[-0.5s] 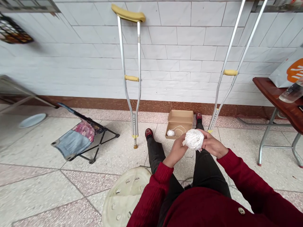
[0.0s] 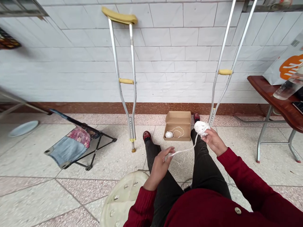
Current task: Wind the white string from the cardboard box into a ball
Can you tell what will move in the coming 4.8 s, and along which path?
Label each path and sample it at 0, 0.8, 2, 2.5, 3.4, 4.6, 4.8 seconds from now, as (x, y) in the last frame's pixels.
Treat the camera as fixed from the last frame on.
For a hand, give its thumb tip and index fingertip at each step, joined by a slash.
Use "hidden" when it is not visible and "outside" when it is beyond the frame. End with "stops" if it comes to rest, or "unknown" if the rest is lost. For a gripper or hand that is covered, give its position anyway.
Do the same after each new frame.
ball of white string: (202, 128) (195, 136) (179, 149) (175, 141) hidden hidden hidden
length of white string: (183, 151) (178, 138) (184, 167) (189, 168) (186, 157) (189, 162) (189, 162)
left hand: (172, 155)/(174, 148) (163, 139)/(168, 140) (178, 153)/(177, 143) (175, 139)/(174, 140) (182, 163)/(181, 162) (160, 172)/(164, 168) (158, 176)/(163, 173)
right hand: (203, 131)/(203, 126) (198, 137)/(197, 133) (188, 159)/(184, 146) (193, 179)/(192, 182) (187, 152)/(186, 151) (178, 163)/(178, 163) (177, 163)/(178, 163)

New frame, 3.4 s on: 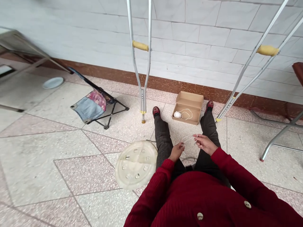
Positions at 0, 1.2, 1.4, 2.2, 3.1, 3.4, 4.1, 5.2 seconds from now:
ball of white string: hidden hidden hidden (182, 109) (205, 113) stops
length of white string: (188, 139) (191, 143) (191, 143) (182, 142) (184, 145) (188, 151) (188, 154) (183, 146)
left hand: (186, 144)/(185, 143) (164, 147)/(168, 145) (162, 150)/(166, 148) (164, 147)/(168, 146) (188, 141)/(189, 143) (187, 157)/(191, 161) (191, 178)/(195, 188) (187, 140)/(191, 145)
right hand: (195, 137)/(193, 135) (181, 143)/(181, 142) (180, 142)/(180, 142) (182, 121)/(181, 124) (185, 156)/(185, 156) (192, 145)/(191, 145) (196, 131)/(195, 132) (186, 156)/(184, 157)

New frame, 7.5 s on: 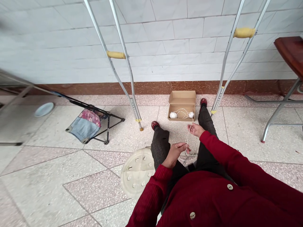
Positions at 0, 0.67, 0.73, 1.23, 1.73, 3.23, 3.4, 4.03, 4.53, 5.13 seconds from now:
length of white string: (188, 139) (185, 135) (185, 135) (182, 136) (200, 133) (193, 127) (192, 129) (191, 116) (192, 125) (195, 120)
left hand: (188, 144)/(190, 150) (187, 129)/(188, 133) (188, 129)/(188, 133) (172, 114)/(174, 116) (166, 115)/(166, 119) (188, 132)/(191, 122) (190, 130)/(193, 131) (162, 128)/(164, 124) (188, 124)/(189, 128) (171, 132)/(173, 128)
right hand: (190, 121)/(187, 123) (185, 131)/(185, 136) (184, 132)/(185, 136) (192, 151)/(190, 157) (223, 148)/(220, 153) (200, 128)/(200, 134) (197, 130)/(197, 136) (216, 121)/(215, 128) (199, 127)/(199, 133) (208, 123)/(208, 129)

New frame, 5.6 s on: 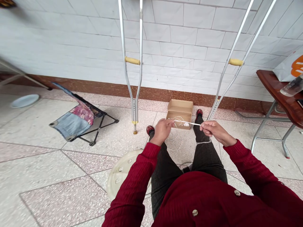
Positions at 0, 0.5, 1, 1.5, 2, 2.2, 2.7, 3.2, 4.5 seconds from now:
length of white string: (189, 123) (192, 123) (191, 122) (193, 123) (190, 126) (187, 126) (186, 126) (186, 131) (190, 128)
left hand: (174, 121)/(174, 128) (169, 128)/(170, 122) (177, 119)/(179, 124) (173, 127)/(175, 124) (182, 122)/(184, 126) (178, 122)/(180, 126) (185, 134)/(186, 140) (184, 133)/(185, 139) (189, 140)/(189, 147)
right hand: (201, 125)/(202, 131) (202, 120)/(202, 126) (199, 125)/(198, 131) (201, 124)/(200, 129) (195, 129)/(191, 132) (194, 130)/(189, 133) (188, 125)/(184, 125) (189, 130)/(185, 131) (192, 142)/(188, 124)

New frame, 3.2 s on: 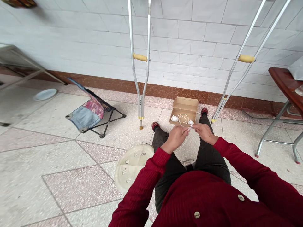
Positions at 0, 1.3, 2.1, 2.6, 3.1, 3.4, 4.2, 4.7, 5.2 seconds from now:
length of white string: (191, 128) (195, 126) (192, 140) (193, 142) (195, 146) (194, 127) stops
left hand: (188, 131)/(189, 136) (193, 138)/(193, 145) (191, 140)/(191, 147) (190, 140)/(190, 146) (190, 142)/(190, 147) (194, 141)/(194, 148) (191, 143)/(191, 150) (191, 144)/(191, 152) (193, 145)/(193, 152)
right hand: (193, 128)/(189, 128) (197, 139)/(193, 121) (197, 151)/(189, 140) (199, 153)/(191, 144) (200, 157)/(190, 147) (200, 138)/(191, 125) (196, 139)/(189, 126) (195, 141)/(188, 128) (198, 141)/(190, 126)

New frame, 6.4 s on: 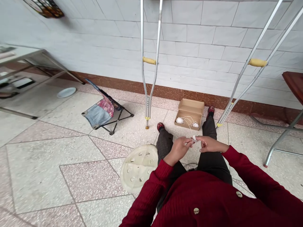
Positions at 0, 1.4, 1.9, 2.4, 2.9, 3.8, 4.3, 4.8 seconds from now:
length of white string: (194, 139) (193, 131) (194, 138) (193, 133) (194, 130) (194, 137) (193, 137) (189, 135)
left hand: (194, 142)/(193, 148) (194, 143)/(193, 151) (190, 134)/(191, 141) (193, 142)/(192, 149) (194, 142)/(193, 148) (193, 140)/(197, 137) (193, 138)/(196, 140) (189, 136)/(191, 138)
right hand: (200, 153)/(191, 141) (195, 147)/(189, 130) (198, 148)/(190, 140) (195, 149)/(190, 137) (197, 146)/(191, 131) (196, 143)/(193, 142) (194, 139)/(192, 140) (199, 135)/(198, 133)

